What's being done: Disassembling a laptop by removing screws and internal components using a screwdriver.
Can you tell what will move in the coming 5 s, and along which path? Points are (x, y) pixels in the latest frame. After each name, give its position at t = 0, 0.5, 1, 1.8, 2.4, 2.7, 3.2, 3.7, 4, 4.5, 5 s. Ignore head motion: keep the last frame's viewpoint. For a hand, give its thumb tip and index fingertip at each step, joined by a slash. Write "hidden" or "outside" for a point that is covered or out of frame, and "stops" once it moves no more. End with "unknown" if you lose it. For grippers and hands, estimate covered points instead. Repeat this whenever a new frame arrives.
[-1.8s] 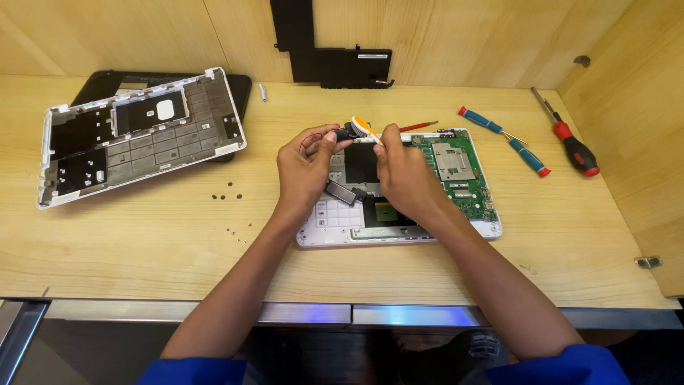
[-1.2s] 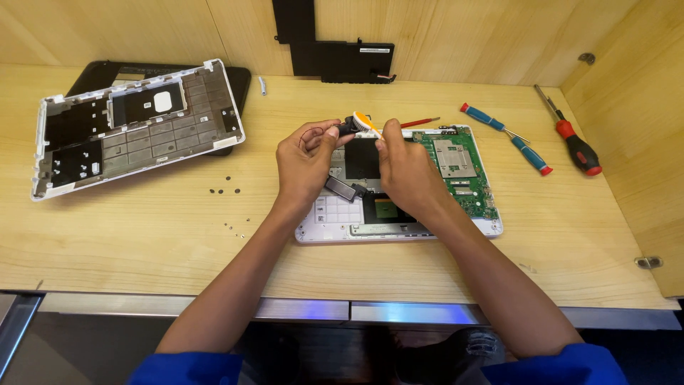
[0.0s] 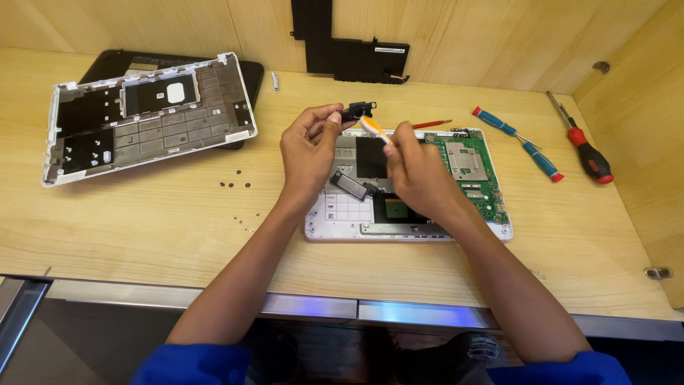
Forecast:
black speaker module: (356, 111) (342, 99) (340, 101) (370, 112) (382, 124) (392, 128) (404, 125) (450, 102) (468, 97) (499, 95) (478, 166)
black speaker module: (352, 186) (352, 186) (363, 180) (386, 148) (382, 146) (376, 155) (376, 146) (358, 131) (350, 124) (352, 155) (335, 233)
white and orange toothbrush: (386, 139) (415, 137) (430, 173) stops
left hand: (337, 115)/(341, 103) (315, 101)/(322, 90) (318, 101)/(326, 96) (353, 124)/(352, 112) (364, 132)/(369, 123) (374, 139)/(376, 128) (374, 153)/(374, 124) (353, 141)/(361, 127) (349, 133)/(341, 130) (364, 161)/(361, 150) (346, 247)/(353, 223)
right hand: (388, 148)/(390, 153) (421, 142)/(424, 139) (370, 188)/(371, 175) (392, 155)/(393, 146) (386, 149)/(400, 105) (392, 143)/(390, 119) (405, 129)/(406, 114) (458, 99)/(461, 92) (479, 95)/(481, 90) (517, 93)/(519, 88) (497, 165)/(505, 141)

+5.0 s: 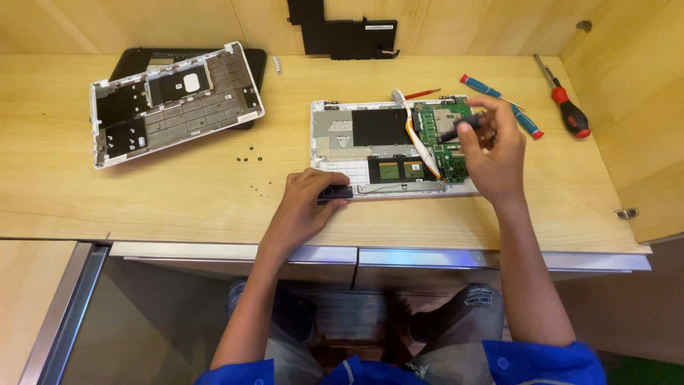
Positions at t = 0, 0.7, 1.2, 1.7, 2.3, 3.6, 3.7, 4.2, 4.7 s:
black speaker module: (460, 129) (486, 183) (551, 196) (568, 182) stops
black speaker module: (335, 192) (335, 194) (530, 189) (548, 184) stops
white and orange toothbrush: (415, 137) (415, 137) (415, 137) (415, 137) (415, 139) (347, 87) (351, 90) (334, 84) (334, 84)
thin red-handled pry tool: (419, 94) (419, 94) (419, 94) (419, 94) (419, 94) (413, 94) (414, 95) (426, 79) (453, 96)
left hand: (344, 203)/(348, 183) (343, 204)/(341, 186) (529, 201)/(529, 181) (523, 174)/(533, 169) (419, 137)/(396, 142) (331, 95)/(337, 85) (342, 94)/(343, 86) (365, 92)/(363, 91) (413, 132)/(413, 104)
right hand: (469, 125)/(473, 104) (499, 189)/(499, 176) (549, 208)/(560, 200) (563, 208)/(584, 197) (553, 212)/(555, 206) (423, 91)/(418, 90) (425, 93)/(417, 92) (441, 83)/(433, 85) (458, 98)/(450, 97)

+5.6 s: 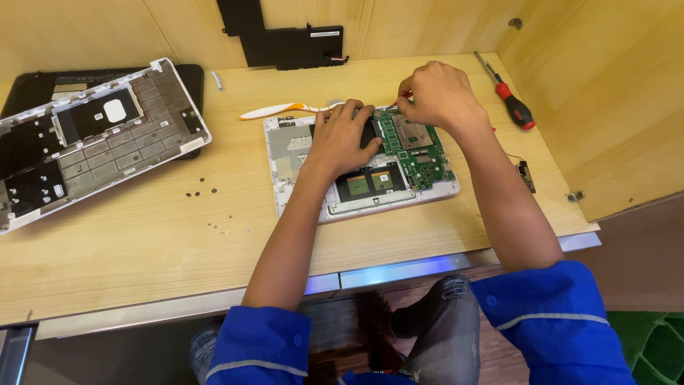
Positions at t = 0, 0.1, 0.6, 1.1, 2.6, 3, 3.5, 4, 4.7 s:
right hand: (406, 97)/(406, 100) (402, 95)/(402, 98) (397, 95)/(398, 96) (401, 94)/(400, 97) (393, 100)/(401, 98) (394, 98)/(395, 95) (394, 103)/(397, 97) (402, 103)/(397, 98) (395, 91)/(392, 94)

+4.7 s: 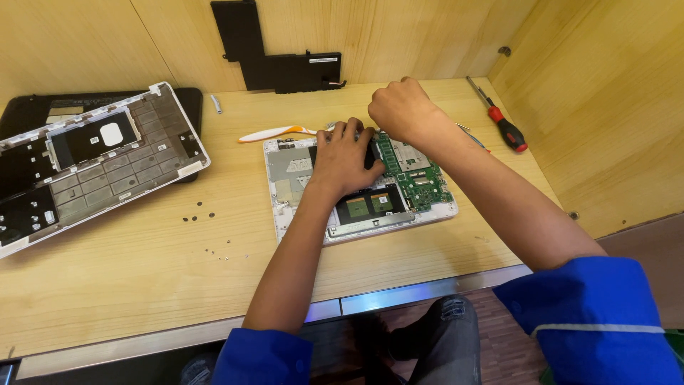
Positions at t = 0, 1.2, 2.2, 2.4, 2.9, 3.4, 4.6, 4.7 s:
thin red-handled pry tool: hidden hidden hidden (396, 115) (390, 128) (391, 129) (385, 126) (385, 125)
left hand: (377, 164)/(371, 135) (377, 165)/(371, 135) (377, 166)/(372, 135) (377, 165)/(371, 134) (365, 151)/(364, 128) stops
right hand: (393, 114)/(390, 117) (393, 124)/(393, 122) (398, 126)/(396, 123) (397, 121)/(394, 117) (387, 138)/(381, 129) (388, 136)/(383, 130) (381, 133)/(387, 130) (382, 132)/(388, 129)

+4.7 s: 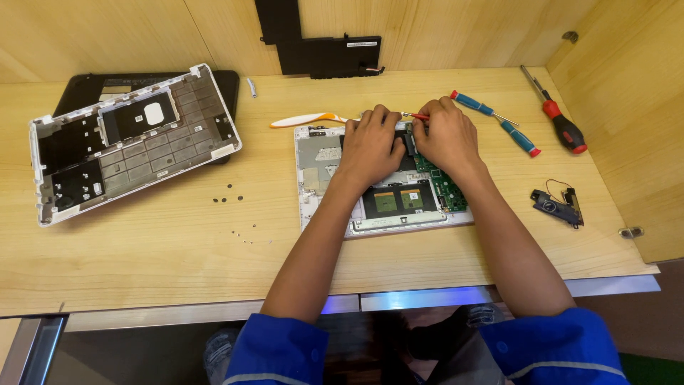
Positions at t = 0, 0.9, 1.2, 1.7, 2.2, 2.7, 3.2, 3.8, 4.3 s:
thin red-handled pry tool: (421, 117) (424, 111) (423, 117) (421, 116) (426, 111) (422, 117) (422, 108) (416, 103) (416, 104)
left hand: (398, 144)/(398, 121) (398, 143)/(398, 120) (398, 144)/(398, 121) (398, 143)/(398, 120) (398, 143)/(399, 120) (398, 143)/(398, 121) (396, 138)/(399, 119) (403, 125)/(403, 114) (402, 124)/(400, 120)
right hand: (418, 124)/(424, 121) (421, 118)/(427, 116) (419, 126)/(423, 121) (419, 123)/(424, 122) (422, 117)/(427, 114) (419, 123)/(422, 121) (421, 113)/(422, 112) (410, 113)/(413, 113) (412, 114)/(414, 115)

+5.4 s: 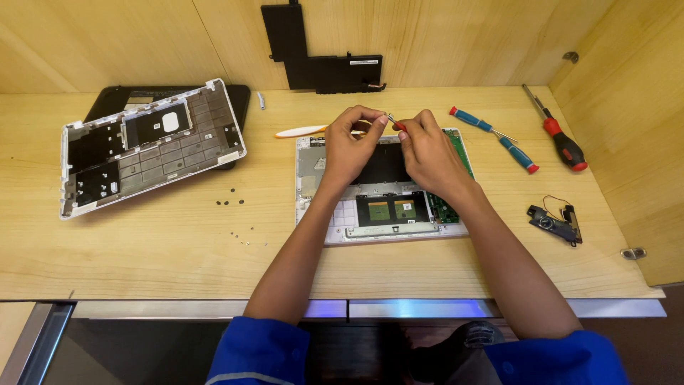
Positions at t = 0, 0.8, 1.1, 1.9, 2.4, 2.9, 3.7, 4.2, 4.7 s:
thin red-handled pry tool: (399, 125) (410, 120) (397, 128) (394, 130) (395, 132) (411, 123) (443, 130) (436, 151) (433, 158)
left hand: (385, 118)/(384, 115) (354, 107)/(357, 104) (375, 114)/(377, 107) (291, 132)/(293, 133) (291, 135)/(293, 134) (284, 129)/(286, 131) (365, 147)/(359, 136) stops
right hand: (403, 133)/(396, 130) (415, 127)/(407, 123) (401, 136)/(397, 129) (398, 139)/(391, 133) (399, 139)/(393, 134) (416, 131)/(411, 126) (445, 133)/(443, 131) (437, 156)/(437, 158) (433, 162)/(435, 165)

